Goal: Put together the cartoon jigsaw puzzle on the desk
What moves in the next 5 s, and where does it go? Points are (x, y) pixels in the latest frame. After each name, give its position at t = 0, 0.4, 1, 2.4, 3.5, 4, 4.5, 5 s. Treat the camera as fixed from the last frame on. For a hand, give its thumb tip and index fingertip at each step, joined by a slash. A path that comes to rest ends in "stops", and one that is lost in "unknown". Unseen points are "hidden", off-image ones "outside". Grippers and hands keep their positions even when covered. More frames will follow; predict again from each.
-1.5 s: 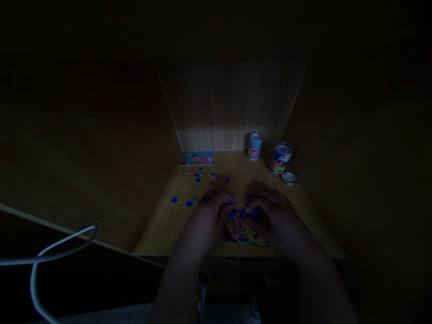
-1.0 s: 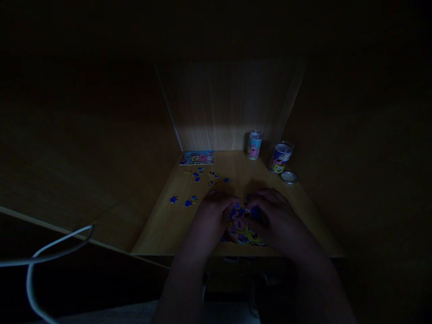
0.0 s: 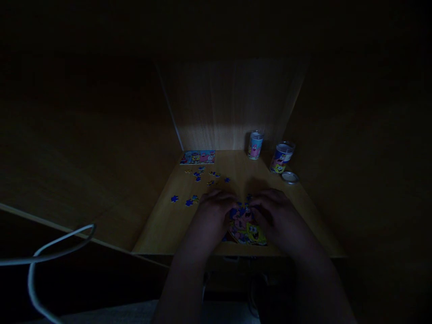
left hand: (226, 211)/(243, 212) (225, 212)/(243, 214) (227, 212)/(242, 215) (228, 199)/(234, 196) (215, 198)/(218, 196) (187, 198)/(193, 193) (202, 201)/(202, 197) unknown
right hand: (256, 209)/(251, 207) (259, 214)/(247, 214) (258, 214)/(247, 214) (263, 210)/(253, 217) (281, 201)/(271, 196) (269, 199)/(271, 199) stops

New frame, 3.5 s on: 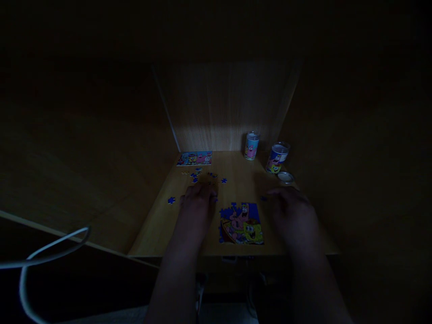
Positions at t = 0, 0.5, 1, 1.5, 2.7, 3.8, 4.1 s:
left hand: (212, 199)/(216, 197) (184, 199)/(191, 194) (199, 202)/(199, 198) unknown
right hand: (277, 200)/(267, 196) (266, 199)/(268, 199) (266, 200)/(267, 198) (266, 200)/(267, 198) (265, 200)/(267, 199) (263, 201)/(266, 203) (270, 196)/(269, 198)

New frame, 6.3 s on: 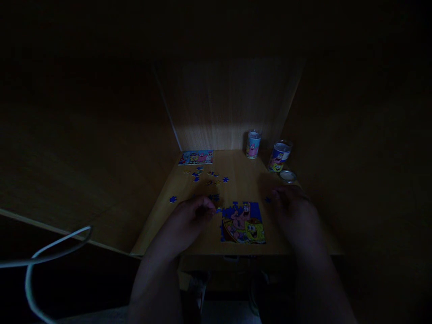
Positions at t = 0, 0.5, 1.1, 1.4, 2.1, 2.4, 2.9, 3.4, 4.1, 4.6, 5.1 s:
blue jigsaw piece: (210, 197) (210, 197) (210, 197) (211, 198) (213, 199) (231, 205) (232, 205) stops
left hand: (213, 210)/(215, 216) (205, 210)/(211, 212) (194, 202)/(199, 202) (207, 201)/(213, 191) (211, 202)/(214, 204) (225, 205)/(231, 206) (226, 204)/(233, 205) (227, 206)/(234, 207) (228, 205)/(233, 207) (226, 207)/(231, 207) (228, 208)/(234, 209)
right hand: (275, 192)/(273, 193) (271, 195)/(269, 194) (266, 199)/(272, 201) (265, 199)/(271, 200) (261, 200)/(261, 199) (253, 209)/(251, 207) (251, 210)/(250, 209) (251, 210)/(250, 209) (248, 218)/(239, 213) stops

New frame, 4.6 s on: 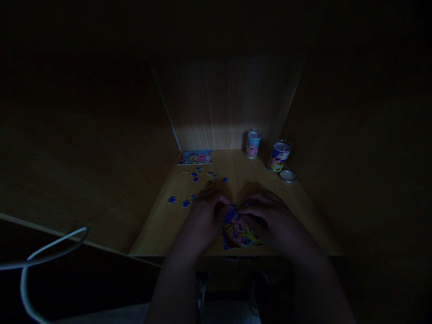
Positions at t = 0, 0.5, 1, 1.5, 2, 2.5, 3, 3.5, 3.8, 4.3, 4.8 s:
blue jigsaw piece: (215, 198) (215, 198) (215, 198) (215, 198) (215, 198) (215, 198) (215, 201) (214, 203) (213, 203) (218, 205) (221, 209)
left hand: (225, 207)/(230, 208) (227, 208)/(233, 209) (227, 209)/(232, 209) (211, 196)/(219, 198) (169, 202)/(179, 188) (183, 205)/(196, 200) (215, 202)/(219, 199) (210, 202)/(215, 199) (210, 203)/(216, 201) (215, 207)/(215, 207) (221, 208)/(225, 210)
right hand: (247, 218)/(238, 213) (247, 219)/(238, 213) (247, 218)/(238, 213) (261, 202)/(251, 197) (282, 200)/(276, 192) (265, 200)/(267, 201) (252, 211)/(246, 207) (250, 214)/(245, 216) stops

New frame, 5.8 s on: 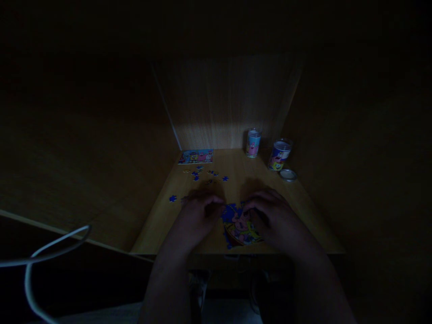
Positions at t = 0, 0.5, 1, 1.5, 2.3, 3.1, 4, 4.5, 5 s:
blue jigsaw piece: (223, 208) (222, 208) (210, 200) stops
blue jigsaw piece: (173, 198) (173, 198) (173, 198) (173, 198) (173, 198) (173, 198) (200, 208) (219, 215) (221, 207)
left hand: (223, 208)/(226, 206) (222, 207)/(223, 208) (178, 196)/(184, 188) (167, 208)/(174, 201) (166, 212)/(180, 203) (160, 229)/(173, 219) (169, 220)/(180, 219) (214, 220)/(220, 220) (217, 206)/(221, 205)

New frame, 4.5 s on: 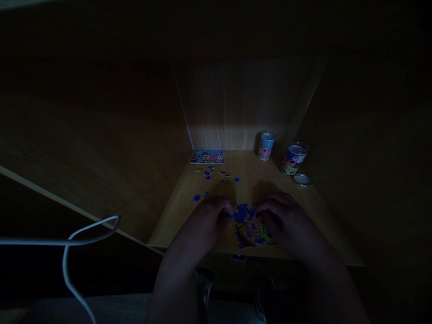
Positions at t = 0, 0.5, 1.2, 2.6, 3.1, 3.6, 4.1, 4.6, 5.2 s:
blue jigsaw piece: (232, 214) (233, 207) (234, 206) hidden hidden hidden hidden (192, 192) (192, 192)
left hand: (226, 219)/(233, 219) (229, 206)/(233, 204) (230, 205)/(235, 204) (212, 189)/(213, 175) (222, 190)/(214, 174) (216, 188)/(220, 189) (216, 195)/(217, 193) (235, 207)/(242, 210) (234, 207)/(239, 210)

